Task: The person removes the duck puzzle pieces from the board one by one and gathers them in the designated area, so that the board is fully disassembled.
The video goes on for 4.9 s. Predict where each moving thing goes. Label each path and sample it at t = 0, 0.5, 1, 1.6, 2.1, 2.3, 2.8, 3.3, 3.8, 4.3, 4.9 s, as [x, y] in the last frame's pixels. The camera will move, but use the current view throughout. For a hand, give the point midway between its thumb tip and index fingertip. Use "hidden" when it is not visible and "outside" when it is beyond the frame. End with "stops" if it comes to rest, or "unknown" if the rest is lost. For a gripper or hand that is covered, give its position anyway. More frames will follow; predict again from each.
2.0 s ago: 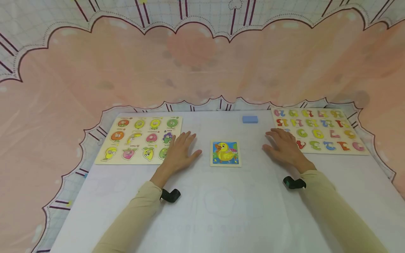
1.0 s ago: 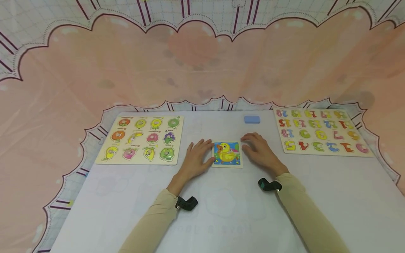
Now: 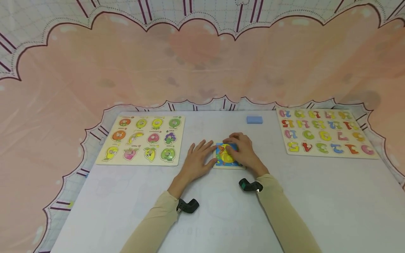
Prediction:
right hand: [221, 145] [220, 145] [221, 146] [216, 143] [211, 143] stops

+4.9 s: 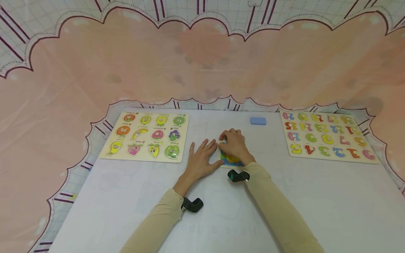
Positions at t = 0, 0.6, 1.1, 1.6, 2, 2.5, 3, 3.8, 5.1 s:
right hand: [217, 142] [216, 142] [213, 142] [215, 142] [216, 142] [215, 142] [216, 142] [220, 151] [217, 147]

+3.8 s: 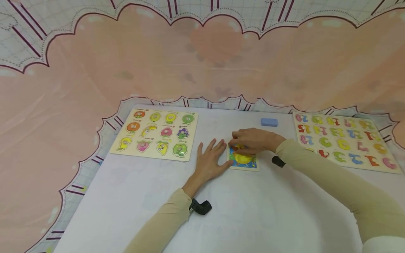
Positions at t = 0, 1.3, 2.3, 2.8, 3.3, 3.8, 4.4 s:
blue puzzle piece with orange beak: hidden [233, 143] [238, 143] [247, 143] [258, 144] [263, 146] [264, 149]
right hand: [228, 151] [226, 148] [231, 145] [241, 144] [251, 146] [257, 148] [256, 149]

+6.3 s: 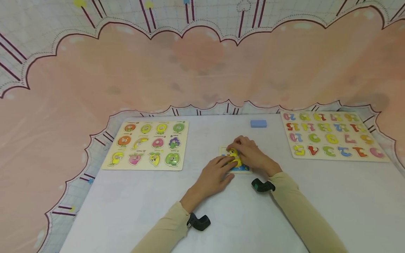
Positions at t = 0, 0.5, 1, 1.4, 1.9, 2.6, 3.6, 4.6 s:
yellow duck head puzzle piece: [232, 152] [232, 151] [240, 148] [247, 149] [257, 147] [266, 148] [264, 147] hidden
left hand: [232, 169] [232, 169] [231, 168] [230, 169] [230, 168] [224, 156] [221, 148] [224, 151]
right hand: [229, 151] [227, 151] [236, 146] [243, 146] [253, 144] [263, 145] [261, 144] [237, 151]

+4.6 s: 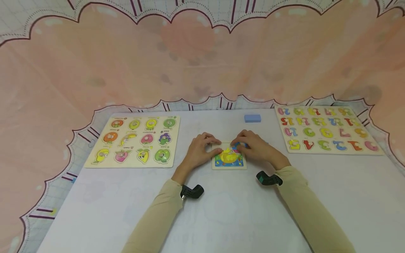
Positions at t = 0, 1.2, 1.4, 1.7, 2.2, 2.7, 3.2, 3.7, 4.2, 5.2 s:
blue and green corner puzzle piece: [236, 148] [238, 143] [242, 141] [249, 140] [261, 140] [269, 142] [271, 144] stops
right hand: [230, 147] [232, 143] [235, 140] [243, 139] [256, 138] [265, 139] [267, 140] [259, 138] [241, 143] [220, 152]

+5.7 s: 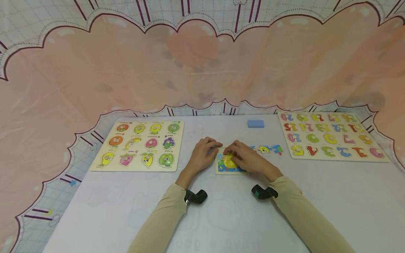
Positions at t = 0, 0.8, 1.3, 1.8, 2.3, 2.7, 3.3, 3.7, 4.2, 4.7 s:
yellow duck body puzzle piece: [229, 158] [227, 158] [230, 156] [238, 155] [245, 155] [250, 157] [257, 160] [256, 161] [256, 161] hidden
right hand: [223, 156] [222, 159] [226, 156] [235, 155] [241, 156] [245, 156] [252, 160] [253, 161] [252, 161] [236, 157]

